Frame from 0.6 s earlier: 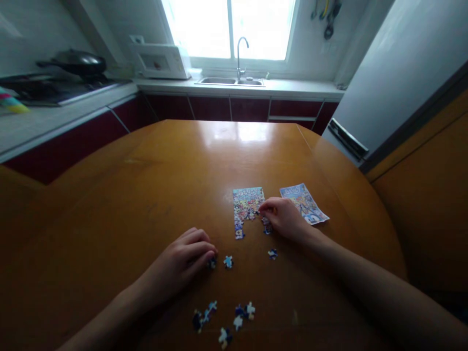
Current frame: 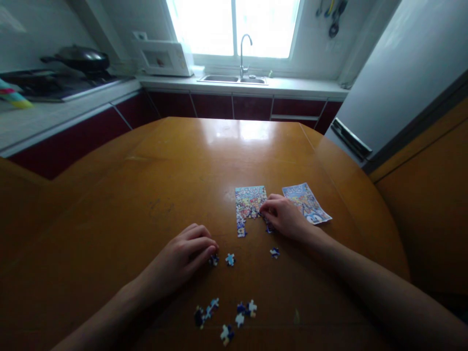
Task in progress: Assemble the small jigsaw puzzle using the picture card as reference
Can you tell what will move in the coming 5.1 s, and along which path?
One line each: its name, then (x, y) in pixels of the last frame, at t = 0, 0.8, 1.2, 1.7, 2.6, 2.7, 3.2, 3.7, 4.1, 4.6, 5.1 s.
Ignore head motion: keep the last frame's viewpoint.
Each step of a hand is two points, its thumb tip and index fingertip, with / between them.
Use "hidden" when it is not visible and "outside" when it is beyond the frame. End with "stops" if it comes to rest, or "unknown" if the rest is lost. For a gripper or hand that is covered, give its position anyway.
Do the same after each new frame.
right hand: (264, 212)/(260, 216) (269, 209)/(260, 212) (268, 214)/(255, 220) (274, 210)/(264, 217) (272, 213)/(259, 217) (271, 212)/(259, 217) (265, 219)/(255, 223) (251, 255)/(250, 260) (253, 264)/(253, 269) (254, 270)/(256, 275) (254, 269)/(254, 274)

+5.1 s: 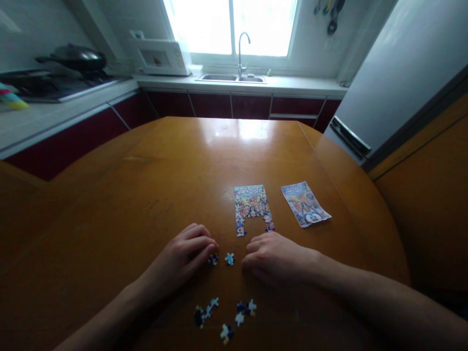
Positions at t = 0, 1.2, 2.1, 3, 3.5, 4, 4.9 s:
blue and white puzzle piece: (273, 252) (273, 252) (273, 252) (271, 252) (238, 257) (229, 264) (247, 221)
left hand: (212, 247)/(214, 255) (198, 235)/(202, 238) (211, 249)/(213, 253) (211, 248)/(214, 252) (227, 265)/(230, 255) (224, 266)/(227, 263) (213, 256)/(221, 254)
right hand: (252, 269)/(253, 274) (264, 221)/(254, 222) (279, 250)/(274, 255) (276, 253)/(273, 263) (238, 262)/(240, 263) (230, 273)/(232, 263) (253, 219)/(251, 226)

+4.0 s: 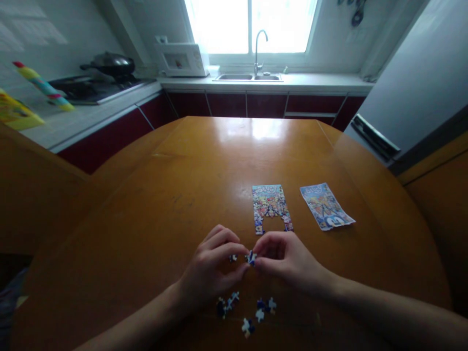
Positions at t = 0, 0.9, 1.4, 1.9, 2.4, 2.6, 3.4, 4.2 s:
blue and white puzzle piece: (251, 258) (266, 219) stops
left hand: (246, 260)/(249, 257) (236, 250)/(244, 248) (234, 250)/(243, 250) (234, 250)/(243, 249) (234, 250)/(243, 250) (234, 250)/(243, 250) (231, 245)/(239, 247) (230, 257)/(234, 253)
right hand: (252, 267)/(254, 259) (272, 217)/(269, 224) (269, 218)/(267, 226) (269, 220)/(265, 225) (267, 221)/(264, 226) (270, 217)/(265, 221) (280, 213)/(266, 213) (289, 206)/(276, 207)

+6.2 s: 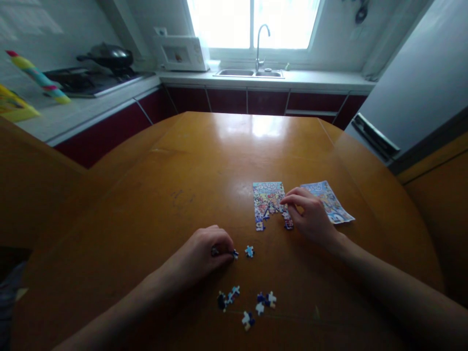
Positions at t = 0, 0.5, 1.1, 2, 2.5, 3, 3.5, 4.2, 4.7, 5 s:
purple and white puzzle piece: (235, 253) (239, 239) (248, 250) (280, 216) stops
left hand: (230, 254)/(229, 255) (241, 241)/(237, 240) (248, 253)/(243, 261) (230, 230)/(234, 247) (230, 229)/(233, 246) (230, 229)/(232, 247) (229, 229)/(232, 246) (229, 229)/(231, 246) (224, 224)/(228, 236) (238, 261)/(237, 264)
right hand: (288, 203)/(281, 206) (260, 249)/(256, 249) (256, 264)/(245, 266) (284, 216)/(283, 224) (288, 214)/(283, 221) stops

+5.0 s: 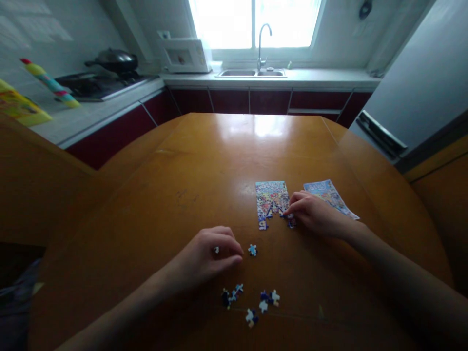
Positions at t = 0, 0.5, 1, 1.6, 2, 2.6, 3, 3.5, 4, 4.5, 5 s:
long blue and white puzzle piece: (237, 291) (238, 289) (238, 258) (236, 250) (245, 243) (262, 229) (279, 202) (272, 213) stops
left hand: (241, 259)/(240, 262) (234, 307)/(242, 299) (236, 263)/(244, 262) (240, 252)/(242, 255) (236, 238)/(244, 234) (264, 233)/(260, 233) (271, 203)/(274, 205) (266, 217)/(272, 219) (266, 217)/(272, 220) (266, 220)/(275, 221) (268, 218)/(273, 218)
right hand: (294, 213)/(285, 219) (294, 207)/(284, 212) (292, 204)/(285, 209) (291, 207)/(284, 212) (288, 210)/(280, 214) (268, 244)/(263, 240) (286, 207)/(283, 209) (278, 215)/(277, 221) (278, 218)/(275, 221) (290, 211)/(276, 216) (286, 211)/(275, 217)

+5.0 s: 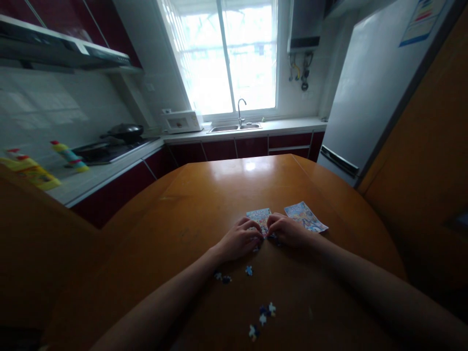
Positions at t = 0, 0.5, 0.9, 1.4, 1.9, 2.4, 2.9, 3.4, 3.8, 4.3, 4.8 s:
partly assembled jigsaw puzzle: (260, 221) (262, 225) (261, 237) stops
light blue puzzle piece: (249, 270) (249, 270) (249, 270) (249, 270) (249, 274) (252, 281) stops
long blue and white puzzle piece: (265, 235) (266, 236) (264, 249) (264, 251) hidden hidden hidden hidden hidden hidden hidden
long white and navy puzzle piece: (263, 315) (263, 315) (263, 315) (263, 315) (263, 315) (263, 315) (264, 318) (261, 291) (252, 267) (275, 225) (259, 251)
left hand: (259, 239)/(264, 239) (257, 228)/(255, 212) (257, 239)/(257, 221) (245, 250)/(246, 251) (248, 278)/(247, 275) (255, 295)/(258, 295) (261, 310)/(263, 312) (257, 289)/(254, 293) (249, 268)/(248, 270) (246, 263)/(248, 257) (251, 268)/(257, 267)
right hand: (274, 232)/(266, 238) (267, 219)/(263, 210) (268, 228)/(263, 220) (273, 228)/(265, 225) (274, 232)/(268, 233) (276, 232)/(269, 233) (277, 232)/(270, 233) (271, 238)/(265, 240) (257, 272)/(254, 272) (276, 225)/(275, 225) (264, 251)/(259, 250)

